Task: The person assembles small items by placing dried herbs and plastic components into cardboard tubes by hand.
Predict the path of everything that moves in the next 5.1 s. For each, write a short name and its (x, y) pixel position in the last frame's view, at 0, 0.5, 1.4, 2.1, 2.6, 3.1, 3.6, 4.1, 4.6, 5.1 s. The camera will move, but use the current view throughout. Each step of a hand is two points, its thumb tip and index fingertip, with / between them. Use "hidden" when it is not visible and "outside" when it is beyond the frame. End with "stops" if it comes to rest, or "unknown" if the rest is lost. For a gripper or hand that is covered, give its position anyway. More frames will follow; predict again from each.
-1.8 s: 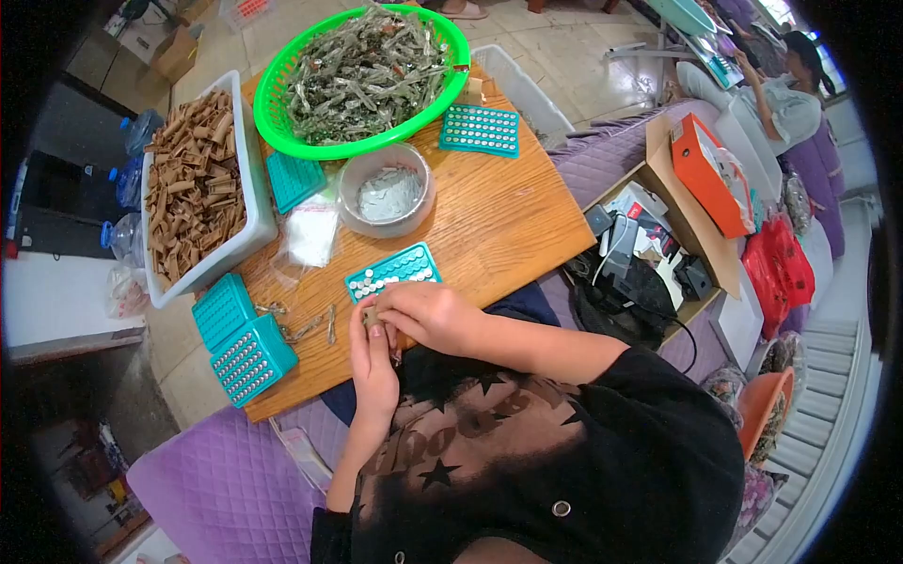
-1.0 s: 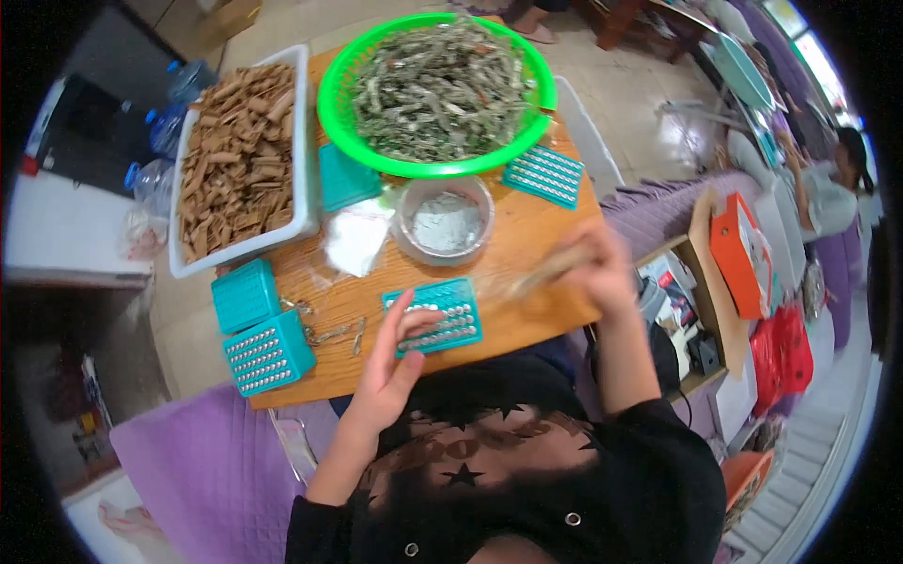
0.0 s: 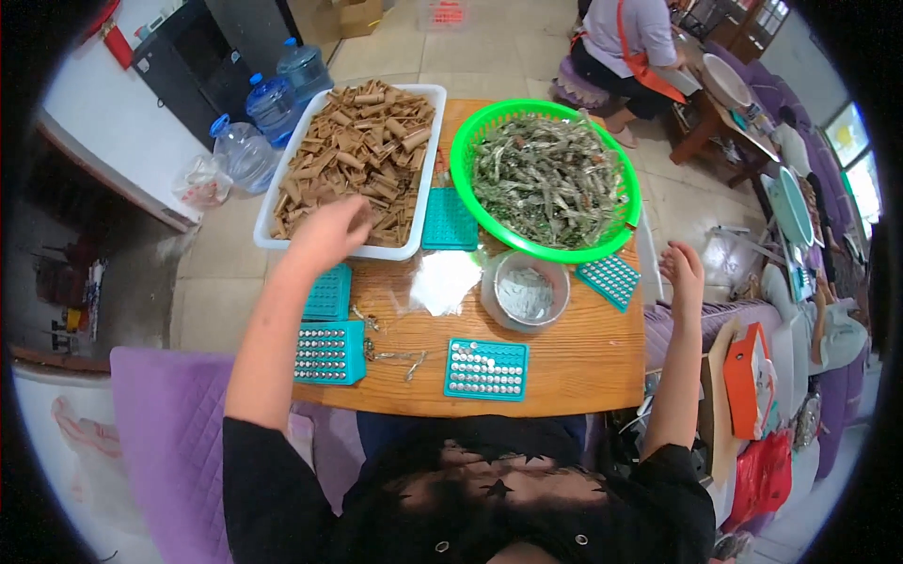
brown half-tube casing: hidden (437, 453) (440, 382) (461, 386) (473, 404) (467, 380) (460, 387) (458, 397) (431, 380) (429, 376)
silver LED wire bundle: hidden (526, 212) (481, 375) (486, 379) (491, 435) (491, 433) (479, 435) (484, 433) (451, 417) (449, 409)
left hand: (367, 226)/(362, 221) (458, 467)/(462, 461) (469, 372)/(468, 358) (455, 381)/(467, 361) (475, 420)/(480, 389) (463, 384)/(465, 358) (458, 393)/(453, 376) (446, 384)/(450, 363) (422, 375)/(428, 358) (420, 371)/(426, 354)
right hand: (676, 250)/(671, 241) (526, 226)/(526, 215) (485, 385)/(488, 370) (490, 391)/(493, 380) (480, 411)/(490, 394) (479, 406)/(491, 368) (470, 412)/(471, 376) (469, 412)/(466, 385) (482, 350)/(477, 344) (475, 351)/(473, 344)

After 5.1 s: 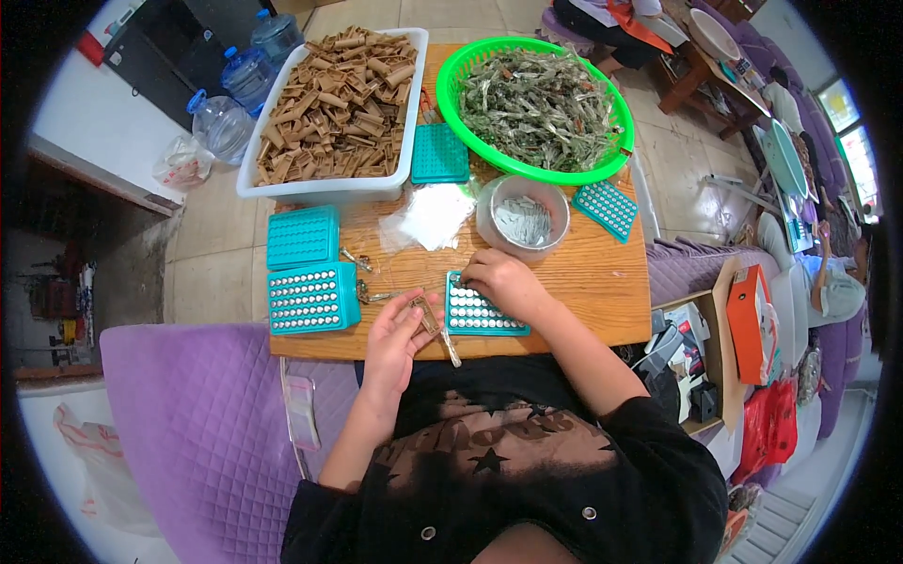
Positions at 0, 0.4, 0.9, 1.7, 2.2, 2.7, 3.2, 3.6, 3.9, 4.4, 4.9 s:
brown half-tube casing: (426, 314) (440, 315) (446, 319) (434, 318) (437, 316) (443, 315) (446, 311) (465, 345) (463, 335) (448, 328) (445, 317)
silver LED wire bundle: (450, 348) (462, 353) (470, 354) (458, 355) (462, 352) (462, 351) (456, 336) (482, 375) (481, 372) (473, 364) (472, 356)
silver button battery: (460, 283) (449, 301) (441, 305) (427, 304) (429, 304) (435, 305) (443, 309) (465, 344) (462, 332) hidden hidden
left hand: (416, 309)/(421, 291) (430, 309)/(434, 292) (441, 313)/(444, 291) (427, 309)/(431, 291) (427, 309)/(433, 292) (440, 313)/(439, 291) (450, 316)/(446, 286) (458, 351)/(467, 329) (455, 338)/(467, 318) (431, 322)/(440, 303) (429, 310)/(438, 293)
right hand: (472, 286)/(469, 279) (460, 306)/(456, 293) (453, 311)/(445, 296) (463, 284)/(458, 273) (465, 282)/(468, 274) (454, 305)/(454, 294) (454, 303)/(459, 289) (476, 343)/(459, 325) (470, 336)/(457, 322) (463, 345)/(456, 320) (466, 338)/(456, 316)

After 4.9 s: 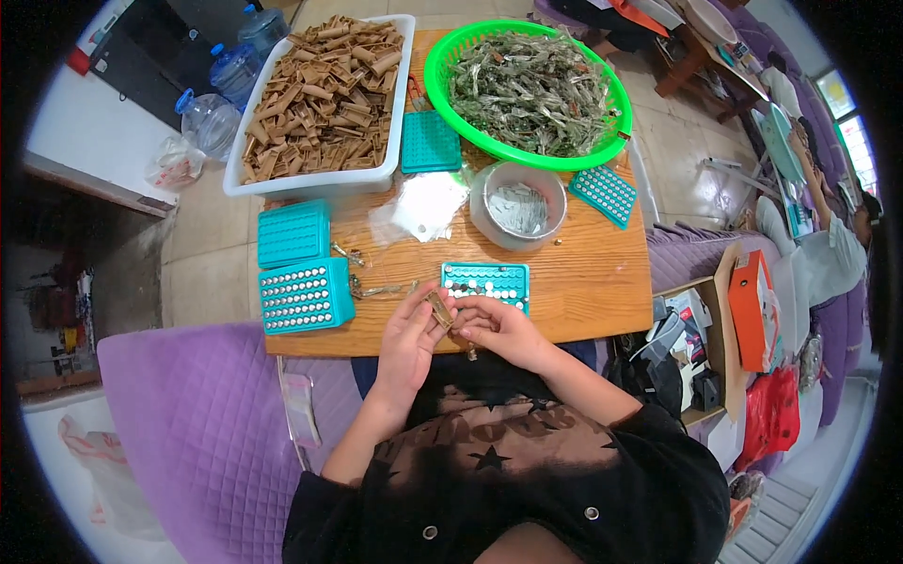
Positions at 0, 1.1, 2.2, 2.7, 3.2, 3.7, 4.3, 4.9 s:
brown half-tube casing: (440, 310) (417, 304) (432, 315) (449, 319) (454, 324) (459, 325) stops
silver LED wire bundle: (470, 350) (450, 339) (461, 351) (471, 357) (471, 364) (474, 366) stops
left hand: (423, 304)/(432, 286) (398, 299)/(408, 282) (412, 306)/(424, 287) (432, 311)/(443, 292) (445, 317)/(453, 297) (461, 331)/(464, 303) (472, 336)/(473, 305) (474, 335)/(473, 306)
right hand: (463, 331)/(452, 308) (461, 268)/(454, 258) (522, 315)/(523, 300) (522, 311)/(523, 303) (518, 310)/(513, 299) (521, 309)/(517, 298) (483, 330)/(484, 321) (484, 332)/(480, 319)

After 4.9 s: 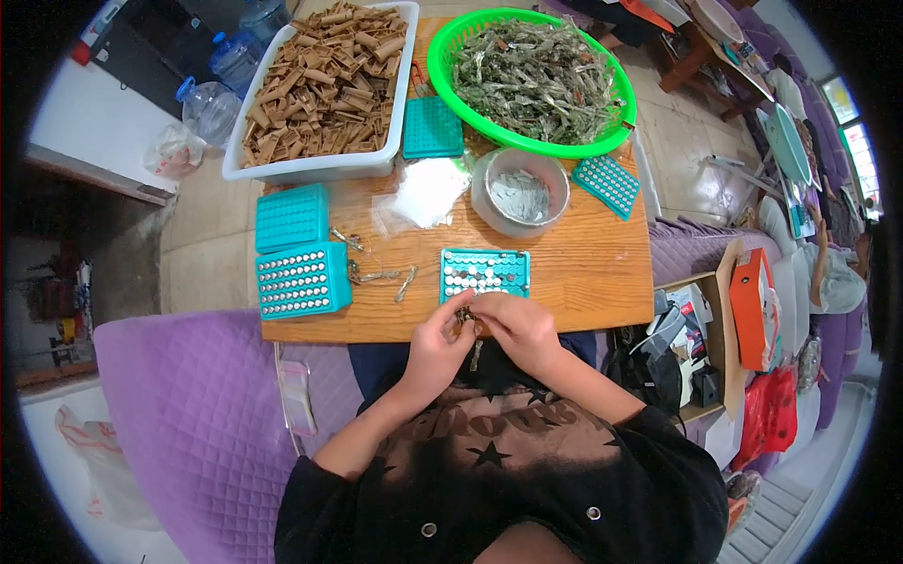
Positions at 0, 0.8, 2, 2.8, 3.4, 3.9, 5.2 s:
brown half-tube casing: (464, 317) (460, 317) (465, 316) (455, 326) (475, 323) (469, 318) (390, 300)
silver LED wire bundle: (477, 355) (477, 356) (478, 354) (469, 362) (495, 358) (490, 358) (424, 329)
silver button battery: (463, 313) (461, 313) (463, 314) hidden hidden hidden (381, 292)
left hand: (474, 323)/(473, 293) (468, 323)/(468, 294) (473, 324)/(474, 294) (468, 322)/(468, 294) (457, 311)/(467, 287) (458, 313)/(464, 288) (376, 302)/(375, 279)
right hand: (484, 320)/(480, 306) (517, 305)/(520, 293) (480, 319)/(481, 308) (471, 306)/(454, 285) (479, 299)/(457, 287) (475, 299)/(455, 288) (355, 135)/(350, 135)

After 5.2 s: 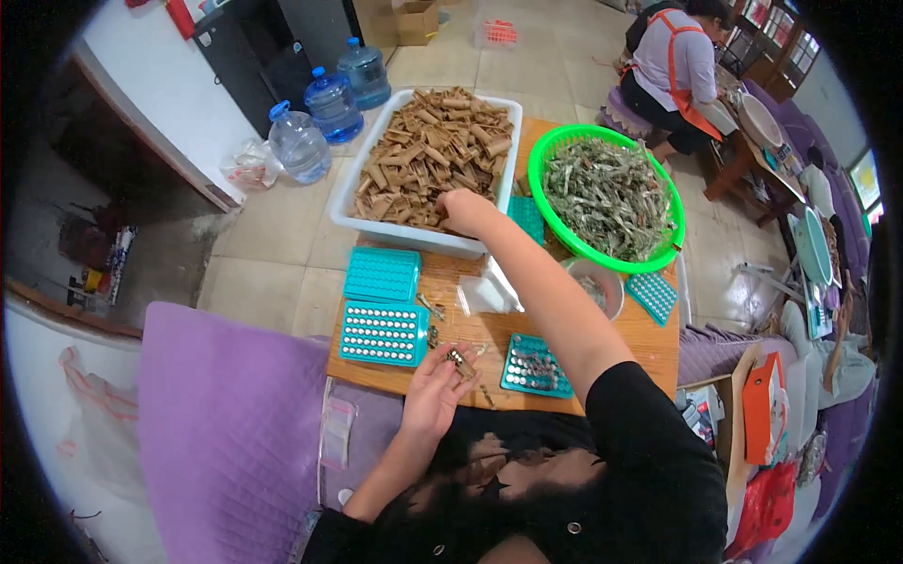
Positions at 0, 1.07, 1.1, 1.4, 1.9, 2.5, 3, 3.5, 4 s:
brown half-tube casing: (461, 365) (478, 361) (477, 361) (479, 362) (483, 366) (477, 376) (493, 410) (495, 400) (470, 384)
silver LED wire bundle: (485, 395) (498, 397) (499, 397) (498, 398) (498, 405) (493, 420) (502, 448) (503, 441) (483, 425)
brown half-tube cover: hidden hidden hidden hidden (489, 192) (467, 344) (496, 403) (523, 273) hidden
silver button battery: (454, 357) (472, 352) (471, 352) (474, 353) (480, 357) (473, 368) (487, 400) (491, 391) (467, 375)
left hand: (448, 364)/(452, 345) (464, 361)/(467, 343) (464, 361)/(467, 343) (466, 362)/(468, 343) (470, 366)/(474, 347) (466, 377)/(475, 351) (478, 405)/(494, 382) (479, 398)/(494, 375) (456, 383)/(468, 362)
right hand: (448, 213)/(442, 212) (491, 199)/(489, 194) (490, 200)/(488, 195) (491, 206)/(488, 201) (495, 207)/(487, 176) (481, 368)/(478, 281) (512, 420)/(505, 354) (523, 299)/(541, 230) (472, 181)/(476, 170)

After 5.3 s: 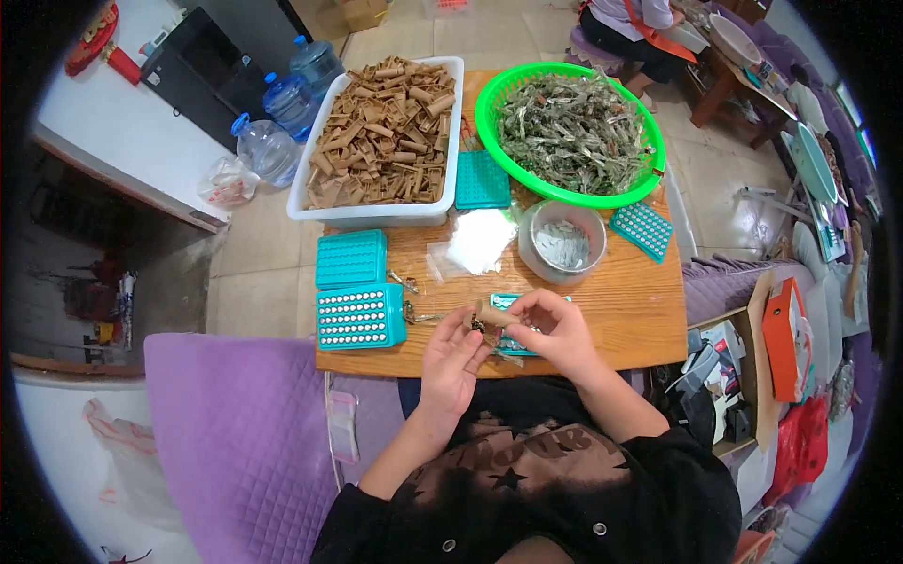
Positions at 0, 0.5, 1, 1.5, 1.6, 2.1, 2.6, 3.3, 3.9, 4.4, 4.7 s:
brown half-tube casing: (483, 331) (478, 338) (479, 344) (503, 350) (500, 355) (488, 362) (509, 351) (467, 386) (492, 362) (493, 351) hidden
silver LED wire bundle: (509, 361) (512, 352) (515, 343) (526, 357) (528, 359) (539, 373) (530, 377) (501, 419) (481, 408) (482, 401) hidden
brown half-tube cover: (497, 317) (486, 330) (485, 337) (504, 344) (503, 348) (495, 354) (511, 347) (469, 382) (493, 357) (495, 344) hidden
left hand: (473, 334)/(468, 307) (495, 337)/(489, 309) (498, 343)/(500, 319) (511, 357)/(503, 330) (512, 358)/(507, 329) (498, 366)/(493, 334) (507, 359)/(506, 335) (505, 390)/(498, 390) (498, 352)/(505, 368) (499, 347)/(508, 349) unknown
right hand: (507, 333)/(510, 316) (498, 345)/(504, 325) (503, 354)/(495, 329) (498, 362)/(491, 326) (504, 361)/(492, 326) (510, 367)/(506, 340) (499, 358)/(497, 328) (557, 234)/(555, 229) (574, 240)/(570, 233) stops

